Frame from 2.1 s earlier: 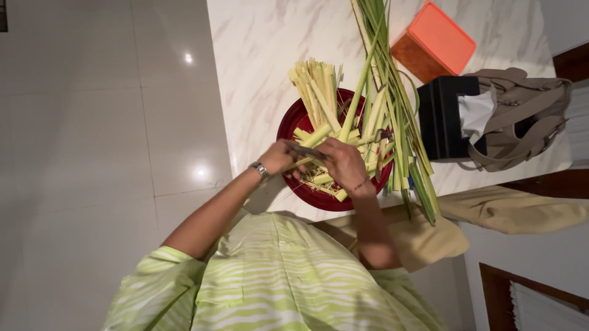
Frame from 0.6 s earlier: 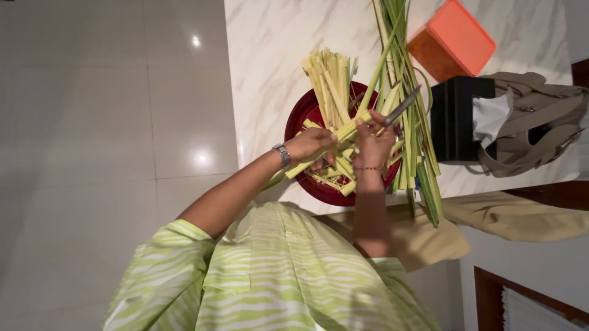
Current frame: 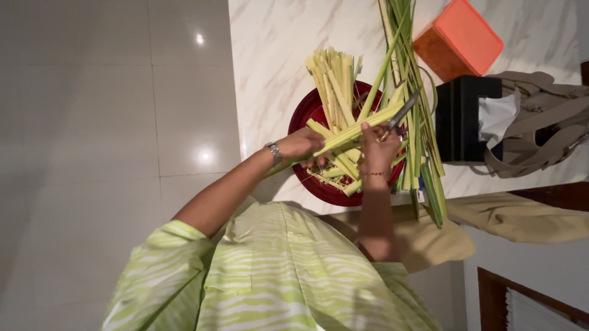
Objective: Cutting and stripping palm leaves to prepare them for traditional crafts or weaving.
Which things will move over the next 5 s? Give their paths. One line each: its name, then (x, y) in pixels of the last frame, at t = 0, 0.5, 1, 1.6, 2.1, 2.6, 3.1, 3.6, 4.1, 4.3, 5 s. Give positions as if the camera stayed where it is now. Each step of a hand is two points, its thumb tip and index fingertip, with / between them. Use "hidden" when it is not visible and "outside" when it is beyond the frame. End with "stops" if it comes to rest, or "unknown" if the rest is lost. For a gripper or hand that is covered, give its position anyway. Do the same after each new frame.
small knife: (399, 114) (407, 114) (386, 123) (309, 139) (304, 137) (308, 141) (306, 150) (298, 130) (411, 127) (442, 161) (357, 141)
folded yellow-green palm leaf strip: (348, 135) (356, 131) (338, 132) (340, 129) (351, 132) (352, 124) (336, 141) (332, 140) (347, 145) (347, 145) (340, 138)
left hand: (325, 140)/(330, 152) (315, 151)/(315, 157) (304, 147)/(304, 151) (302, 144)/(296, 152) (303, 140)/(301, 149) (301, 140)/(302, 146) (298, 147)/(300, 153) (299, 149)/(300, 147) (341, 127)/(359, 98) (337, 130)/(344, 104) (321, 142)/(324, 138)
right hand: (362, 122)/(369, 125) (369, 122)/(377, 124) (361, 128)/(362, 130) (318, 147)/(307, 143) (313, 152)/(308, 144) (313, 156)/(310, 144) (312, 155)/(322, 134) (311, 139)/(309, 127) (382, 133)/(383, 134) (416, 151)/(417, 152) (348, 153)/(354, 143)

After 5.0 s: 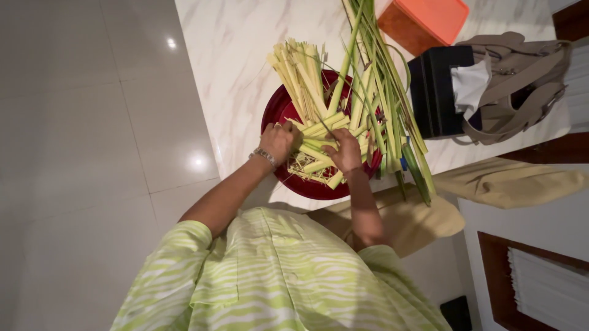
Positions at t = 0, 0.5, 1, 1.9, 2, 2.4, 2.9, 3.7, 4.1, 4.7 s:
small knife: (330, 134) (333, 132) (332, 136) (362, 122) (359, 123) (341, 133) (326, 135) (351, 144) (356, 158) (368, 141)
folded yellow-green palm leaf strip: (311, 134) (295, 99) (289, 103) (297, 110) (283, 90) (283, 108) (309, 130) (278, 141) stops
pale yellow palm leaf segment: hidden hidden hidden (331, 117) (333, 118) (328, 124) (314, 143) (333, 153) (339, 168) (352, 141)
left hand: (294, 141)/(297, 136) (272, 113)/(274, 108) (273, 120)/(275, 122) (294, 132)/(299, 136) (277, 118)/(284, 122) (277, 126)/(276, 130) (295, 146)/(285, 140) (312, 137)/(308, 132) (340, 120)/(337, 123) (349, 109)/(368, 125)
right hand: (323, 148)/(328, 136) (331, 152)/(335, 141) (332, 151)/(331, 145) (345, 141)/(344, 130) (347, 141)/(345, 132) (327, 148)/(326, 139) (308, 141)/(315, 145) (331, 156)/(336, 161) (336, 176)/(342, 176) (346, 159)/(351, 155)

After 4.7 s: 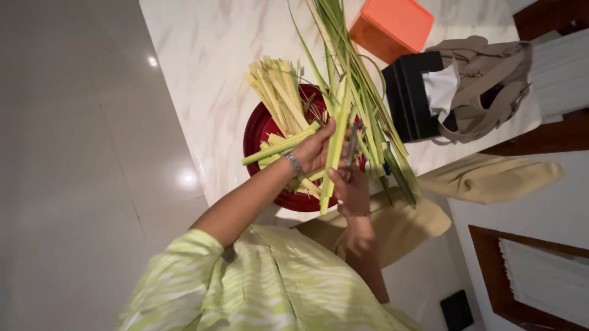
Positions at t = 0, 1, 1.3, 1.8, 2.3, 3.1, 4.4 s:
small knife: (351, 152) (308, 161) (314, 155) (338, 102) (335, 100) (295, 142) (307, 119)
pale yellow palm leaf segment: (335, 152) (268, 113) (277, 111) (296, 136) (299, 136) (287, 142) (290, 169)
long green palm leaf: (319, 81) (313, 92) stops
left hand: (330, 120)/(350, 135) (270, 112)/(278, 139) (273, 123)/(286, 132) (288, 156)/(292, 167) (294, 147)/(296, 161) (290, 142)/(289, 146) (296, 153)/(295, 161)
right hand: (331, 170)/(335, 166) (286, 177)/(291, 163) (290, 173)/(289, 170) (312, 120)/(322, 100) (308, 122)/(315, 106) (298, 160)/(296, 141) (313, 129)/(314, 115)

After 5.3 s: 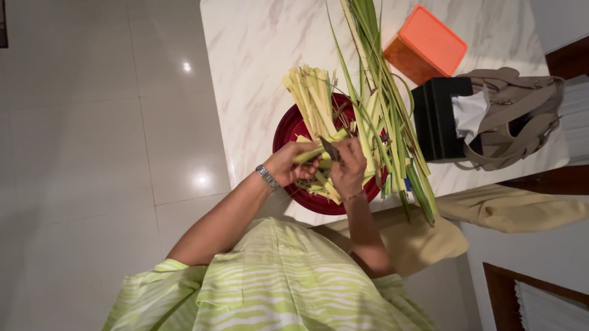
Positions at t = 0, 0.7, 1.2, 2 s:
small knife: (330, 151) (324, 143) (346, 136) (384, 138)
pale yellow palm leaf segment: (318, 150) (320, 134) (326, 149) (327, 138)
left hand: (313, 139)/(320, 156) (317, 141)/(318, 148) (324, 155)/(323, 161) (305, 142)/(306, 140)
right hand: (335, 147)/(331, 146) (327, 157)/(330, 137) (345, 127)/(351, 108) (360, 134)/(353, 132)

